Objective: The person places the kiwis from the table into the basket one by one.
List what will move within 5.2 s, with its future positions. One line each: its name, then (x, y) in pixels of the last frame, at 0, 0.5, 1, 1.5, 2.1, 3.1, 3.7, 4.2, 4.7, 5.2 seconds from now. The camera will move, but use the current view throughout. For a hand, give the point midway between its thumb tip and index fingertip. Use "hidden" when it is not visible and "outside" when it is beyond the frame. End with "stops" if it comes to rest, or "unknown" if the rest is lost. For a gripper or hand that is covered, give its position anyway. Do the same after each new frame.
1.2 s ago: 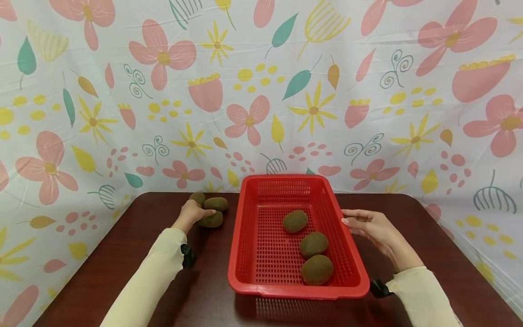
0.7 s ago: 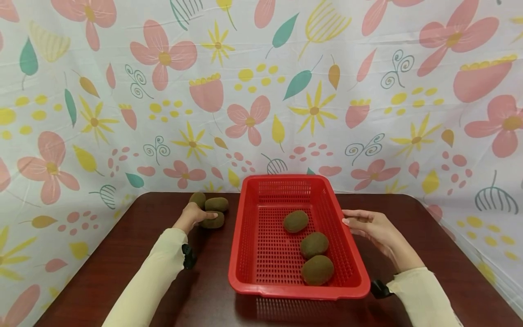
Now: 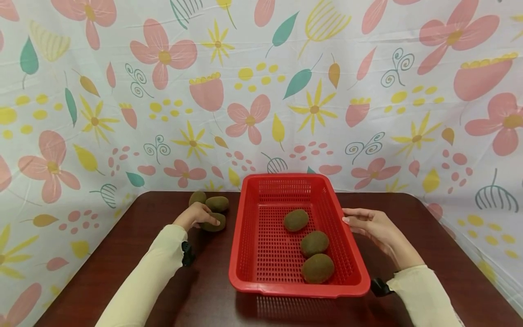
brown kiwi: (213, 222) (212, 225) (211, 212) (221, 193) (248, 178) (274, 190) (274, 207) (274, 212) (271, 209) (270, 208)
left hand: (223, 219) (222, 224) (224, 207) (232, 188) (260, 173) (284, 186) (285, 201) (285, 203) (282, 201) (277, 189)

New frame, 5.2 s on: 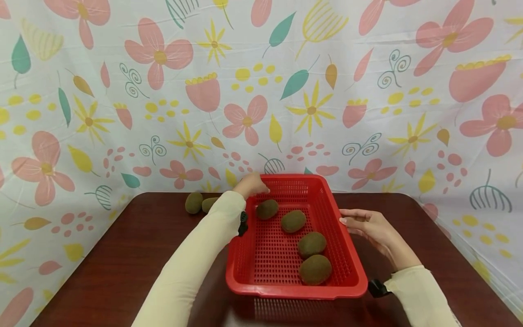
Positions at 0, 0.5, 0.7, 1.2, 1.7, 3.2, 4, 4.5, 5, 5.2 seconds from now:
brown kiwi: (194, 203) (194, 203) (194, 203) (194, 203) (195, 203) (198, 187) (228, 175) (257, 168) (279, 175) (285, 182)
left hand: (274, 190) (243, 178) (224, 178) (202, 191) (201, 197) (205, 183) (236, 170) (267, 165) (289, 172) (294, 179)

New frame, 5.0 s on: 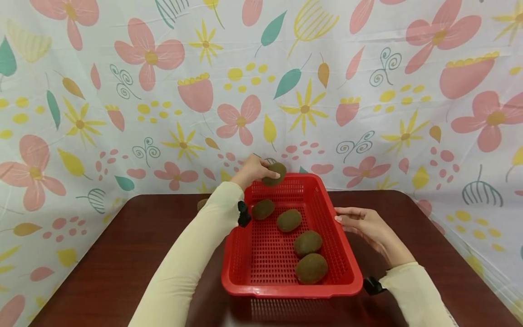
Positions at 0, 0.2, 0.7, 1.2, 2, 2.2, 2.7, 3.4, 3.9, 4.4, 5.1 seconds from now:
brown kiwi: (274, 174) (280, 181) (284, 192) (290, 201) stops
left hand: (283, 171) (289, 179) (294, 191) (300, 201) (296, 192) (291, 185) (273, 163) (228, 184) (220, 199) (220, 205) (220, 207)

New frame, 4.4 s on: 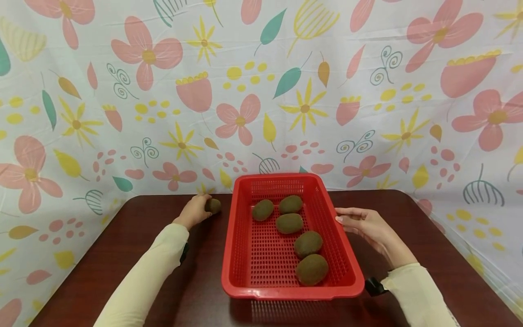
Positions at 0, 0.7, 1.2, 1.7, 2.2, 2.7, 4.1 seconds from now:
brown kiwi: (211, 206) (213, 206) (212, 204) (210, 195) (218, 189) (243, 189) hidden
left hand: (220, 205) (220, 207) (219, 203) (220, 194) (230, 188) (255, 188) unknown

